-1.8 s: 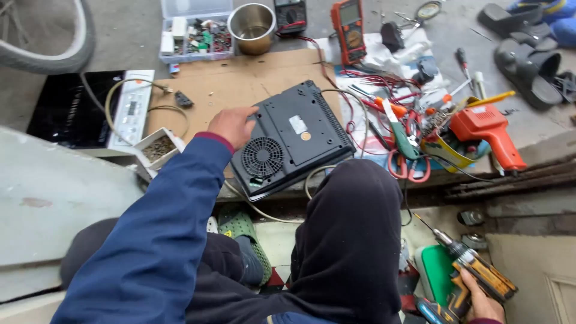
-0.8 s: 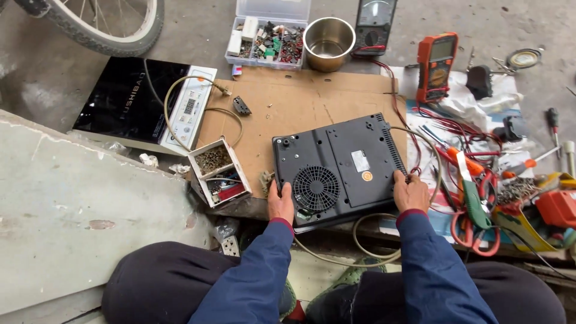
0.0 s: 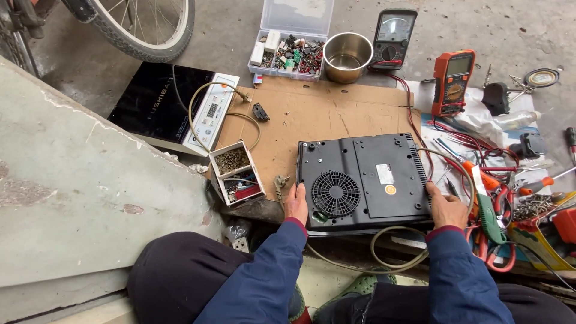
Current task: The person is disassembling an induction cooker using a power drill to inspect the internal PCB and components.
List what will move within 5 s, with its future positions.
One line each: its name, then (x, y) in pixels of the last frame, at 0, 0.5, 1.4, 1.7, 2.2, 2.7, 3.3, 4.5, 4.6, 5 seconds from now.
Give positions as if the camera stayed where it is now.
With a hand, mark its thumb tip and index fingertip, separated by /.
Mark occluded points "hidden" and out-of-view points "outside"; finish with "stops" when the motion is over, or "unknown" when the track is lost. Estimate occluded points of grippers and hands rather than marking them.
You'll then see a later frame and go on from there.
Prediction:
black induction cooker base with fan and coil: (363, 182) (365, 186) (359, 180) (361, 179) (360, 174) (361, 173) (362, 172) (370, 166) (369, 167) (380, 155)
left hand: (303, 182)/(297, 180) (300, 192)/(294, 182) (295, 201)/(297, 204) (288, 194)/(291, 197) (315, 185)/(302, 183) (321, 186)/(305, 182) (307, 178)/(298, 174) (317, 172)/(303, 159) (315, 171)/(302, 159) (313, 146)/(306, 147)
right hand: (427, 185)/(441, 197) (425, 210)/(433, 211) (316, 222)/(318, 214) (319, 222)/(322, 214) (358, 196)/(360, 185) (419, 201)/(429, 210) (434, 217)/(433, 223) (446, 217)/(448, 216) (452, 213)/(454, 214) (477, 175)/(483, 178)

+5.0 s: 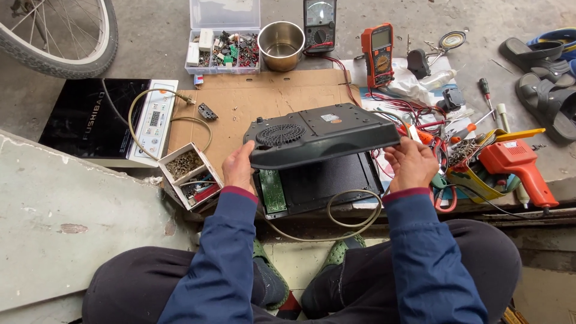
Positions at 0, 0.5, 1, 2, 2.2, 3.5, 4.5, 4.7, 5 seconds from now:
black induction cooker base with fan and coil: (321, 137) (318, 106) (305, 92) (294, 87) (291, 82) (300, 79) (290, 125) (290, 142) (290, 156)
cooker top cover with green circuit board: (319, 184) (319, 184) (319, 184) (319, 184) (319, 184) (313, 150) (377, 122) (387, 120) (388, 126)
left hand: (256, 141)/(251, 143) (241, 106)/(238, 120) (240, 86)/(231, 91) (293, 84)/(283, 65) (293, 75)/(283, 55) (296, 73)/(288, 53) (258, 93)/(251, 101) (247, 127)/(248, 140) (245, 148)/(248, 163)
right hand: (406, 139)/(411, 141) (402, 98)/(404, 93) (384, 74)/(386, 70) (353, 88)/(363, 77) (315, 183)/(313, 184) (316, 206)/(314, 210) (403, 129)/(406, 133) (422, 112)/(422, 107) (428, 117)/(429, 112)

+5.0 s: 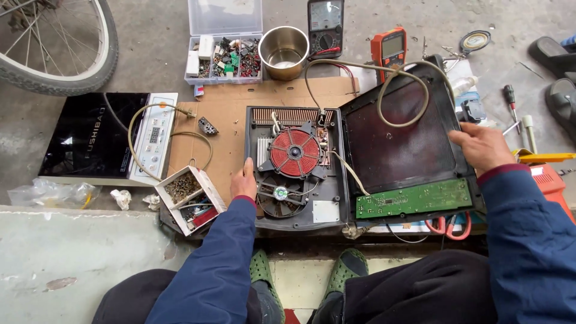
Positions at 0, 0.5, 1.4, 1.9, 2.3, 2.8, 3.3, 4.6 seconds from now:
white ribbon cable: (349, 171) (349, 171) (343, 159) (331, 150) (329, 151) (328, 148) (384, 161) (365, 157)
left hand: (248, 160)/(252, 173) (247, 165)/(249, 177) (250, 167)/(250, 174) (249, 169)/(252, 175) (249, 169)/(252, 176) (249, 169)/(252, 176) (249, 167)/(251, 175) (324, 243)/(318, 216)
right hand: (453, 136)/(455, 128) (438, 146)/(448, 147) (339, 148)/(337, 140) (333, 150)/(333, 149) (332, 150)/(332, 151) (331, 147)/(333, 147) (392, 142)/(393, 144) (406, 221)/(398, 219)

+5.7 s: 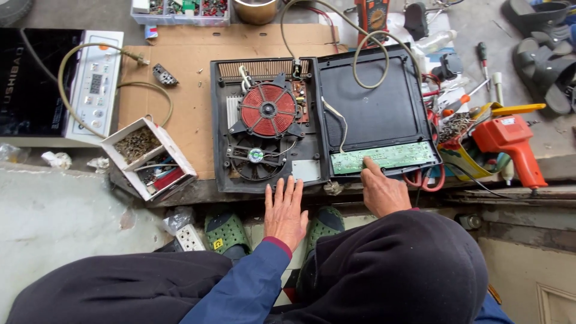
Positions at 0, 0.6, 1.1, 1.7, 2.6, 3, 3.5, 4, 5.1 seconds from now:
left hand: (305, 214)/(300, 181) (303, 212)/(298, 181) (303, 214)/(300, 181) (268, 166)/(270, 160) (220, 133)/(219, 132) (222, 134)/(219, 135) (218, 134)/(218, 134) (220, 134)/(221, 134) (225, 132)/(222, 134)
right hand: (369, 187)/(369, 184) (367, 185)/(365, 185) (370, 185)/(365, 183) (404, 32)/(386, 49) (299, 140)/(300, 135) (292, 140)/(295, 138) (296, 140)/(297, 138) (300, 137)/(300, 134) (301, 143)/(306, 135)

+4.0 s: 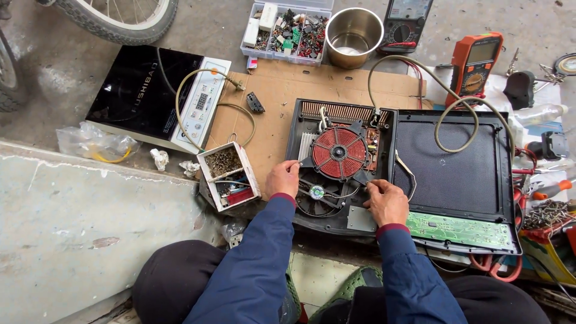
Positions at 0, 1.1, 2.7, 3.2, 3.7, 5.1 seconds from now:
yellow and black power drill: hidden hidden outside outside outside (320, 153)
left hand: (296, 165)/(296, 164) (301, 164)/(297, 164) (301, 170)/(304, 159) (299, 185)/(298, 163) (298, 176)/(296, 165) (303, 175)/(298, 168)
right hand: (372, 187)/(372, 183) (371, 193)/(377, 184) outside unknown

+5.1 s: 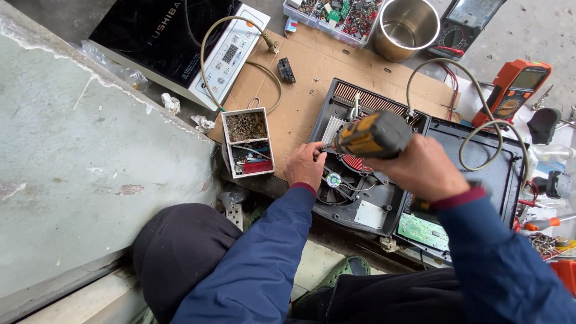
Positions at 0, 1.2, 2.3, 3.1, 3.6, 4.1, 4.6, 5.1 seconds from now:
yellow and black power drill: (376, 137) (358, 123) (439, 170) (466, 192) (461, 190) (459, 191) (439, 179) (443, 183)
left hand: (325, 155)/(322, 146) (326, 151)/(322, 147) (337, 151)/(329, 153) (378, 185)/(379, 175) (379, 183)/(379, 178) stops
right hand: (358, 166)/(380, 147) (347, 153)/(362, 132) (420, 199)/(425, 175) (445, 217)/(451, 195) (439, 215)/(446, 194) (437, 216)/(445, 196) (433, 209)/(441, 192) (434, 210)/(440, 192)

